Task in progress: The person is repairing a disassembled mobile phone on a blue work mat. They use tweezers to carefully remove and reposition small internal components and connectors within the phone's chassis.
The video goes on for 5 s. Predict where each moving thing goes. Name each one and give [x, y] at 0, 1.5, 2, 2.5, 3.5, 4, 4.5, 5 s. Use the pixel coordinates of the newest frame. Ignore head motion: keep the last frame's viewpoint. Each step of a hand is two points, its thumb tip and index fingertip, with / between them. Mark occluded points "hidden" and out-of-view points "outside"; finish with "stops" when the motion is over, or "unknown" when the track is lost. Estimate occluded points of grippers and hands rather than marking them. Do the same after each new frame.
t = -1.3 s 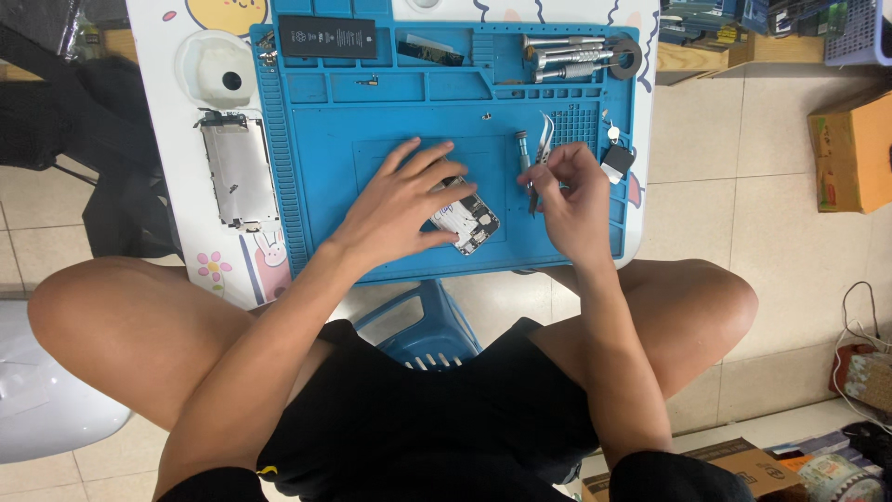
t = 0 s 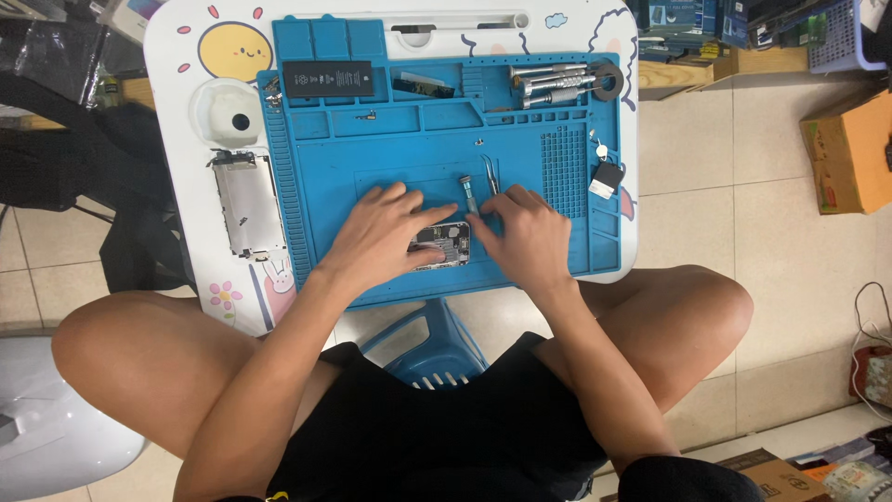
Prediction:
opened phone chassis: [435, 245] [433, 241] [433, 241] [433, 241] [433, 241] [433, 241] [435, 241] [430, 221]
curved metal tweezers: [492, 181] [449, 238] [446, 233] [445, 234] [452, 238] [484, 208] [493, 206] [515, 181]
teal precision screwdriver: [470, 197] [508, 213] [666, 155] [620, 130] [581, 141] stops
left hand: [442, 255]/[448, 213] [441, 199]/[444, 201] [442, 195]/[440, 188] [443, 197]/[441, 191] [447, 206]/[444, 199] [446, 207]/[450, 179] [426, 268]/[428, 220] [432, 261]/[426, 195]
right hand: [473, 214]/[486, 212] [510, 234]/[494, 248] [626, 156]/[634, 147] [612, 138]/[634, 117] [487, 205]/[474, 206] [479, 218]/[470, 225] [502, 205]/[484, 211] [521, 190]/[502, 182]

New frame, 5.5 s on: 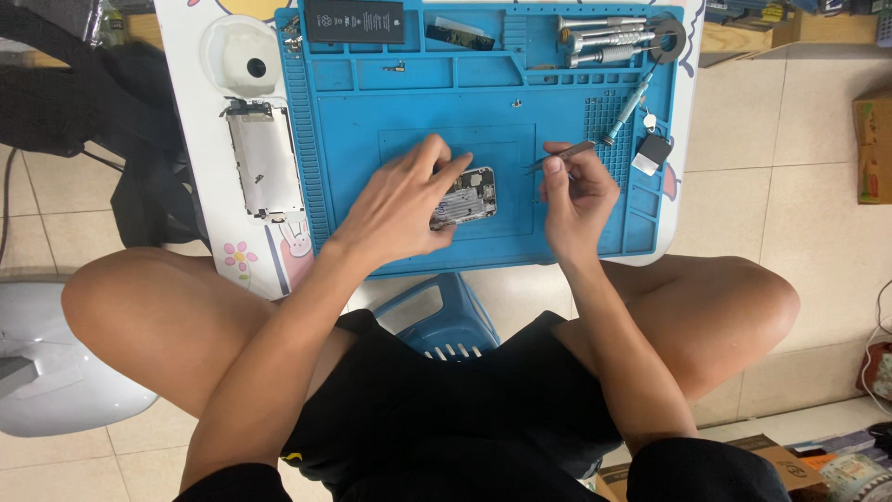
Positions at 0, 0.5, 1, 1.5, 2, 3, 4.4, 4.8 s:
curved metal tweezers: [560, 156] [564, 158] [524, 170] [515, 178] [510, 186] [514, 177] stops
left hand: [444, 228]/[459, 164] [442, 219]/[462, 163] [449, 213]/[454, 176] stops
right hand: [555, 155]/[543, 160] [525, 161]/[529, 159] [490, 163]/[492, 163] [484, 166]/[485, 166] stops

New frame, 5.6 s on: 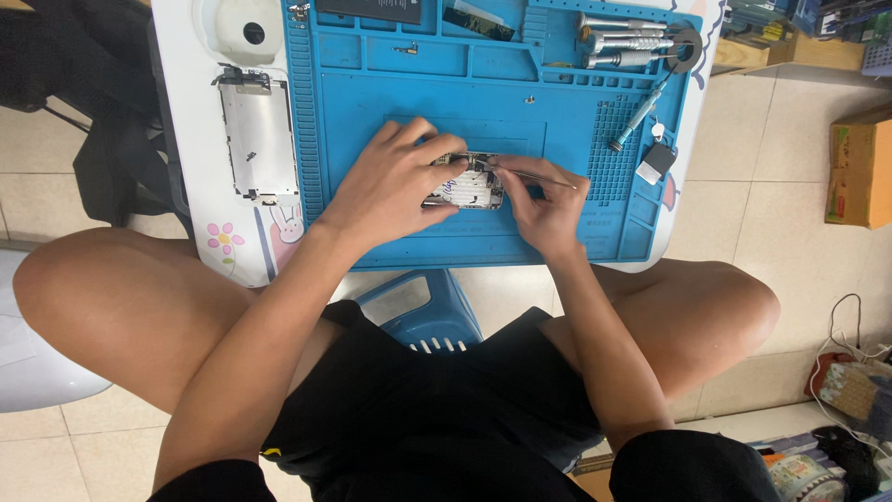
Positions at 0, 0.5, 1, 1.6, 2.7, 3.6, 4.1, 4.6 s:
left hand: [451, 208]/[459, 172] [452, 207]/[460, 173] [451, 209]/[460, 173] [450, 206]/[458, 172] [451, 207]/[459, 173] [454, 207]/[459, 173] [456, 210]/[464, 171] [466, 168]/[467, 174]

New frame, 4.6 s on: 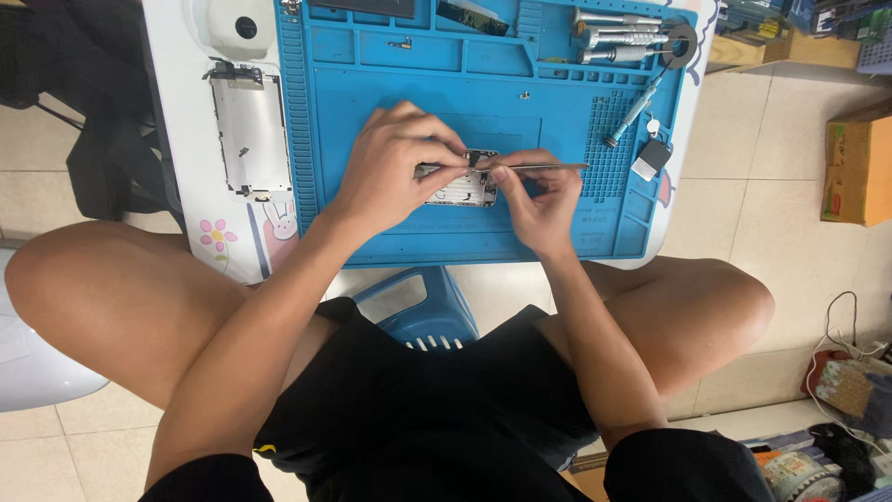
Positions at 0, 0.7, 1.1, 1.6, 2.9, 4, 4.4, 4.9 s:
curved metal tweezers: [532, 167] [547, 155] [548, 161] [525, 178] [526, 171] [513, 176] [519, 173] [526, 170]
left hand: [460, 165]/[461, 171] [336, 87]/[330, 78] [411, 117]/[398, 109] [453, 160]/[454, 148] [463, 166]/[460, 146] [468, 156]/[459, 147] [467, 156]/[460, 147] [458, 154]/[458, 152]
right hand: [490, 164]/[492, 165] [510, 151]/[506, 150] [515, 152]/[508, 154] [495, 163]/[494, 160] [493, 166]/[489, 160] [487, 166]/[486, 158] [488, 163]/[486, 159] [495, 159]/[491, 158]

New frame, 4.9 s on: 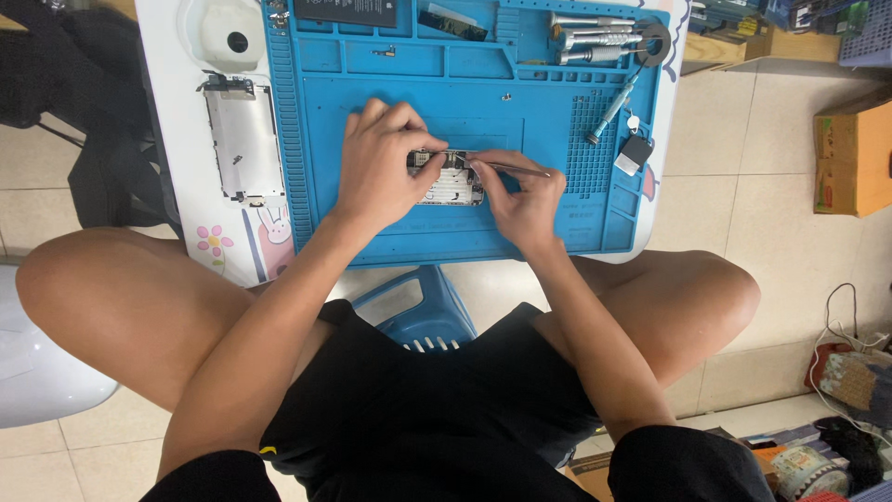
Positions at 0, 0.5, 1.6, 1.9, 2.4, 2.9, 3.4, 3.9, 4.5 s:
right hand: [478, 157]/[473, 157] [476, 156]/[469, 159] [472, 181]/[472, 173] [470, 179]/[470, 171] [469, 175]/[469, 170] stops

